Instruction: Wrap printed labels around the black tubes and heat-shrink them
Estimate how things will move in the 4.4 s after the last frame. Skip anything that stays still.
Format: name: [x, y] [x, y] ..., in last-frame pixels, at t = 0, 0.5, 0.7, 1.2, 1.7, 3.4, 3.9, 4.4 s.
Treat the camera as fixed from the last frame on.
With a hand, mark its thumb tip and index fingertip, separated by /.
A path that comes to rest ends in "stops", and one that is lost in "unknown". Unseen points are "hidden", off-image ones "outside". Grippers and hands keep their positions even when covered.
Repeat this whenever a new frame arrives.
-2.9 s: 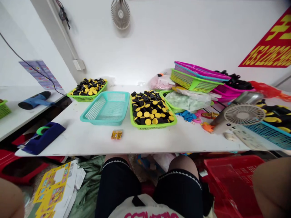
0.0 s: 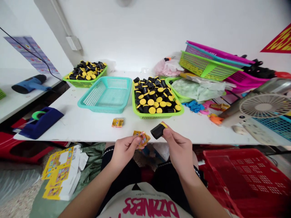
black tube with yellow cap: [159, 130] [153, 129] [150, 115] [141, 112] [137, 117] [120, 106] stops
black tube with yellow cap: hidden hidden hidden hidden hidden [153, 111] [166, 116] [157, 129]
yellow printed label sleeve: [144, 140] [145, 137] [140, 121] [136, 114] [135, 120] [120, 106] stops
left hand: [141, 138]/[145, 142] [140, 136]/[144, 133] [144, 124]/[144, 117] [142, 119]/[136, 106] [139, 121]/[130, 108] [123, 110]/[121, 108] [137, 135]/[139, 130] [141, 140]/[136, 140]
right hand: [163, 131]/[161, 124] [156, 129]/[153, 124] [151, 119]/[149, 110] [145, 116]/[141, 109] [138, 130]/[136, 115] [148, 112]/[151, 105] [166, 122]/[168, 113] [161, 134]/[160, 124]

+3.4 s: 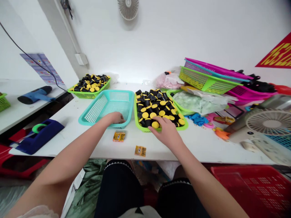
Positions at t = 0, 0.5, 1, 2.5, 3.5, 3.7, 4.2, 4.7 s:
black tube with yellow cap: [156, 125] [171, 133] [162, 149] [143, 160] [139, 166] [138, 165] [133, 146] [115, 120]
yellow printed label sleeve: [140, 151] [143, 151] [140, 158] [140, 162] [137, 169] [136, 168] [132, 148] [115, 121]
left hand: [124, 122]/[123, 120] [140, 152]/[141, 145] [144, 160]/[139, 159] [147, 165]/[129, 138] [150, 178]/[150, 148] [149, 175]/[147, 149] [137, 148]/[135, 142] [117, 117]/[115, 117]
right hand: [151, 126]/[154, 119] [171, 140]/[172, 130] [166, 154]/[165, 143] [149, 164]/[151, 160] [142, 180]/[139, 165] [141, 177]/[137, 165] [137, 154]/[133, 142] [156, 119]/[150, 114]

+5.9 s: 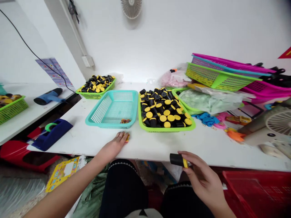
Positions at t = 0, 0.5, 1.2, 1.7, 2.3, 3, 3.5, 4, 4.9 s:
black tube with yellow cap: [179, 160] [172, 165] [178, 161] [169, 170] [156, 162] [150, 159] [151, 161] [150, 161] [117, 121]
stack of yellow printed labels: [126, 137] [139, 131] stops
yellow printed label sleeve: hidden hidden [156, 162] [155, 171] [151, 164] [149, 162] [149, 162] [148, 163] [117, 121]
left hand: [125, 143]/[128, 134] [141, 135]/[144, 129] [156, 156]/[155, 159] [150, 167]/[162, 170] [158, 167]/[156, 157] [160, 163]/[148, 141] [159, 167]/[152, 141] [157, 168]/[152, 144] [122, 121]/[120, 121]
right hand: [186, 166]/[182, 157] [178, 170]/[174, 160] [182, 166]/[181, 154] [172, 170]/[170, 161] [162, 165]/[160, 153] [152, 169]/[150, 155] [150, 171]/[150, 159] [150, 170]/[147, 160] [163, 118]/[160, 115]

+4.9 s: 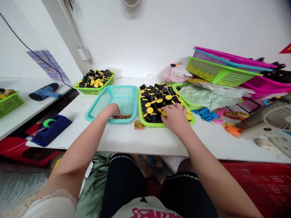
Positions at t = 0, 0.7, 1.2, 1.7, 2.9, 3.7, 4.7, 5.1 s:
black tube with yellow cap: [164, 113] [179, 140] [176, 143] [169, 144] [156, 155] [150, 147] [143, 145] [111, 106]
yellow printed label sleeve: hidden hidden [144, 135] [151, 148] [152, 156] [149, 150] [142, 148] [111, 106]
left hand: [122, 117]/[120, 116] [140, 130]/[144, 126] [141, 142]/[145, 141] [153, 148]/[152, 148] [157, 162]/[147, 131] [161, 154]/[151, 133] [150, 151]/[146, 133] [116, 109]/[114, 107]
right hand: [163, 114]/[160, 110] [185, 143]/[183, 134] [182, 146]/[180, 139] [171, 148]/[171, 138] [161, 160]/[157, 149] [152, 157]/[149, 146] [147, 157]/[145, 144] [165, 118]/[169, 118]

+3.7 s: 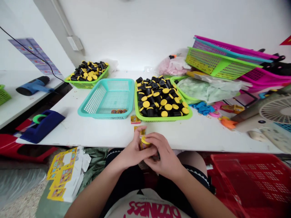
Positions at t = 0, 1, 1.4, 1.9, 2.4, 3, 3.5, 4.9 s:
black tube with yellow cap: [145, 142] [138, 140] [105, 100] [107, 112] stops
black tube with yellow cap: hidden hidden [165, 114] [175, 110] [178, 123] [166, 129] [166, 134] [153, 139]
yellow printed label sleeve: [144, 145] [137, 143] [105, 100] [107, 112] stops
yellow printed label sleeve: hidden hidden hidden hidden [139, 142] [139, 131] [144, 138] [141, 142]
left hand: [156, 148]/[147, 127] [146, 146]/[141, 128] [111, 103]/[109, 102] [111, 104]/[109, 98] [139, 154]/[144, 147] [135, 134]/[139, 130] [141, 138]/[141, 146] [146, 148]/[147, 134]
right hand: [148, 152]/[144, 140] [142, 152]/[140, 139] [162, 112]/[166, 112] [175, 116]/[179, 106] [180, 129]/[184, 120] [169, 136]/[170, 126] [171, 137]/[168, 127] [155, 145]/[153, 135]

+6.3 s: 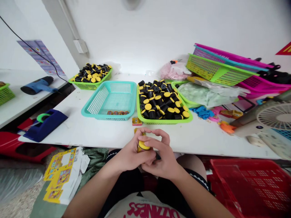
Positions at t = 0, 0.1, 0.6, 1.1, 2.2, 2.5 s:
black tube with yellow cap: [144, 145] [144, 147] [141, 146] [143, 145] [105, 112] [105, 113]
black tube with yellow cap: hidden hidden hidden hidden [161, 117] [171, 123]
yellow printed label sleeve: [141, 148] [141, 149] [140, 148] [141, 147] [105, 113] [105, 113]
left hand: [157, 152]/[152, 134] [156, 154]/[152, 135] [152, 151]/[144, 127] [151, 154]/[141, 132] [108, 112]/[106, 107] [136, 129]/[139, 124]
right hand: [145, 156]/[144, 144] [145, 156]/[144, 145] [145, 155]/[141, 148] [148, 152]/[144, 146] [159, 120]/[162, 108] [170, 129]/[176, 119]

